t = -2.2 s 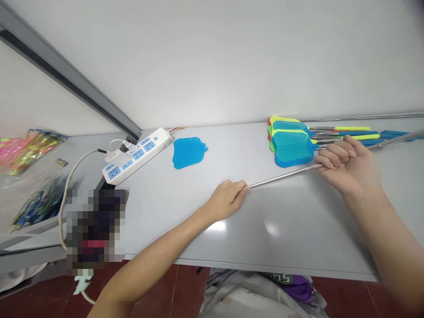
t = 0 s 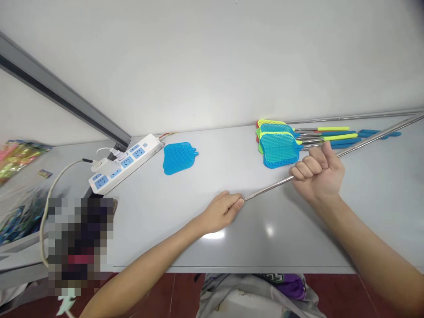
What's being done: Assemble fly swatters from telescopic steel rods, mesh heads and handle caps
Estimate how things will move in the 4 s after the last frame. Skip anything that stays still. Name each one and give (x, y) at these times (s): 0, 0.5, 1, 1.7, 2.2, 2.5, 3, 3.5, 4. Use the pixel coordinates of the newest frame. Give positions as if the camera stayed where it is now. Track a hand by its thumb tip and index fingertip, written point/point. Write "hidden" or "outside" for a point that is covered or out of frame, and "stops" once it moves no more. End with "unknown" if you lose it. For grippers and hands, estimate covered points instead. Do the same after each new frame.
telescopic steel rod: (331, 158) (334, 158) (326, 151) (299, 168) (297, 174) (294, 175) (291, 178) stops
left hand: (243, 201)/(234, 212) (245, 197)/(242, 207) (247, 200)/(251, 199) (257, 212)/(254, 230) (255, 213)/(248, 230) (254, 214)/(245, 231) stops
right hand: (327, 142)/(324, 168) (318, 144)/(321, 168) (307, 145)/(312, 160) (313, 142)/(321, 158) (313, 147)/(317, 165) (311, 149)/(313, 168) (307, 153)/(309, 171) (304, 155)/(307, 173) (300, 156)/(304, 174)

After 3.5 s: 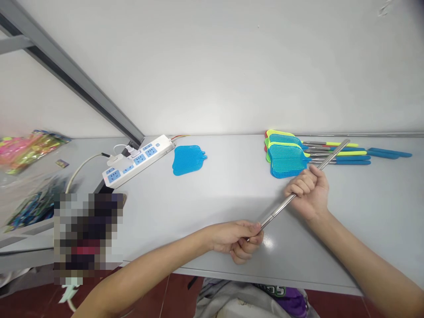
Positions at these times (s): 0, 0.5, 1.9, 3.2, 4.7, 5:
telescopic steel rod: (298, 190) (297, 191) (298, 185) (298, 191) (300, 184) (302, 180)
left hand: (261, 223)/(252, 242) (261, 222)/(251, 241) (243, 204)/(239, 211) (241, 207)/(238, 214) (244, 202)/(240, 211) (245, 201)/(251, 200)
right hand: (313, 168)/(315, 186) (309, 169)/(311, 187) (314, 166)/(320, 180) (311, 175)/(316, 189) (313, 165)/(318, 181) (317, 161)/(323, 177)

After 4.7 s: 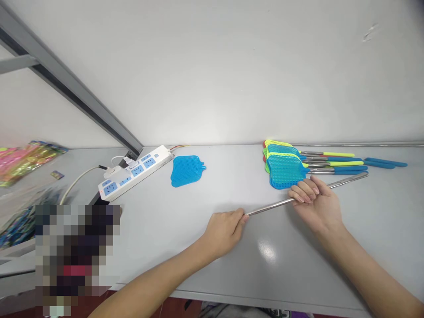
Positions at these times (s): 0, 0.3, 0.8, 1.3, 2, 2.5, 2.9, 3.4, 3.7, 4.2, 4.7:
telescopic steel rod: (301, 197) (303, 193) (309, 191) (313, 196) (309, 199) (310, 195) (311, 196) (307, 196) (304, 199) (308, 199) (307, 201)
left hand: (245, 216)/(241, 225) (246, 216)/(252, 214) (242, 211)/(240, 218) (241, 216)/(238, 224) (241, 217)/(239, 224) (243, 212)/(240, 221) (246, 212)/(242, 220) (246, 210)/(245, 213) (248, 215)/(242, 221) (246, 219)/(242, 225) (245, 218)/(241, 226)
right hand: (313, 177)/(319, 194) (317, 174)/(324, 190) (330, 172)/(337, 187) (332, 177)/(335, 196) (321, 182)/(324, 200) (322, 177)/(327, 195) (323, 176)/(329, 194) (322, 177)/(328, 194) (315, 181)/(324, 194) (321, 181)/(327, 197) (318, 183)/(323, 201)

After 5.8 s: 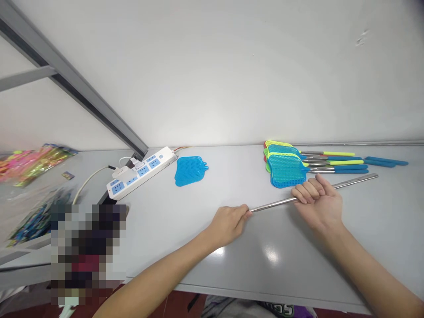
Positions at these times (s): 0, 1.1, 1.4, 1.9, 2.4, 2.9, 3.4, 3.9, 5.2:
telescopic steel rod: (308, 195) (304, 194) (305, 196) (301, 199) (301, 200) (303, 200) (314, 194) (322, 199) (318, 195)
left hand: (250, 214)/(245, 222) (250, 212)/(244, 223) (250, 212)/(245, 221) (247, 214)/(242, 224) (247, 213)/(242, 224) (247, 213)/(242, 224) (252, 216)/(247, 221) (251, 223)/(248, 231) (255, 215)/(254, 222)
right hand: (316, 178)/(323, 196) (314, 177)/(322, 193) (314, 178)/(321, 194) (311, 182)/(316, 200) (309, 185)/(314, 202) (309, 185)/(314, 203) (321, 177)/(323, 198) (327, 182)/(327, 205) (324, 179)/(326, 199)

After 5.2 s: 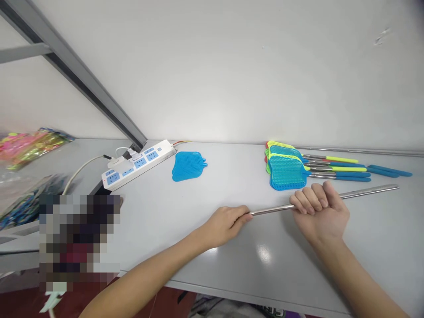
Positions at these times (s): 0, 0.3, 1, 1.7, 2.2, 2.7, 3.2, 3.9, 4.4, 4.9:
telescopic steel rod: (318, 201) (302, 202) (290, 200) (290, 203) (286, 203) (290, 205) (286, 206) (281, 198) (285, 200) (285, 201)
left hand: (251, 216)/(250, 223) (250, 215)/(253, 213) (243, 210)/(244, 214) (250, 212)/(244, 217) (243, 209)/(239, 217) (243, 212)/(237, 222) (244, 210)/(236, 222) (245, 207)/(239, 218) (246, 210)/(240, 220) (245, 210)/(238, 221)
right hand: (326, 185)/(326, 206) (328, 180)/(332, 195) (346, 179)/(347, 190) (341, 184)/(341, 195) (330, 187)/(332, 200) (332, 186)/(332, 202) (327, 187)/(326, 205) (328, 174)/(324, 180) (333, 177)/(337, 193) (334, 181)/(336, 200)

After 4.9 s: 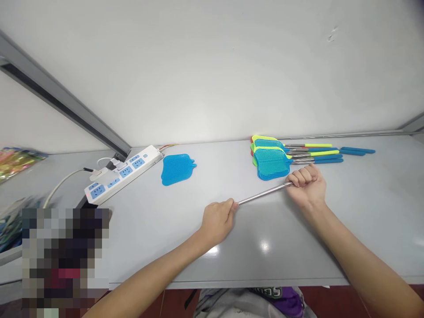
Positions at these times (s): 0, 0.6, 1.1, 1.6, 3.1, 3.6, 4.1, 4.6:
telescopic steel rod: (271, 190) (264, 194) (265, 191) (264, 197) (265, 195) (262, 203) (259, 206) (254, 196)
left hand: (236, 204)/(231, 216) (235, 203)/(231, 216) (238, 204)/(232, 216) (238, 205)/(234, 219) (242, 208)/(237, 217) (239, 216)/(236, 224) (241, 216)/(238, 225) (240, 206)/(236, 216)
right hand: (311, 165)/(314, 181) (296, 172)/(302, 188) (297, 167)/(303, 181) (293, 174)/(298, 189) (292, 177)/(303, 183) (292, 179)/(298, 192) (285, 182)/(290, 198) (290, 173)/(290, 184)

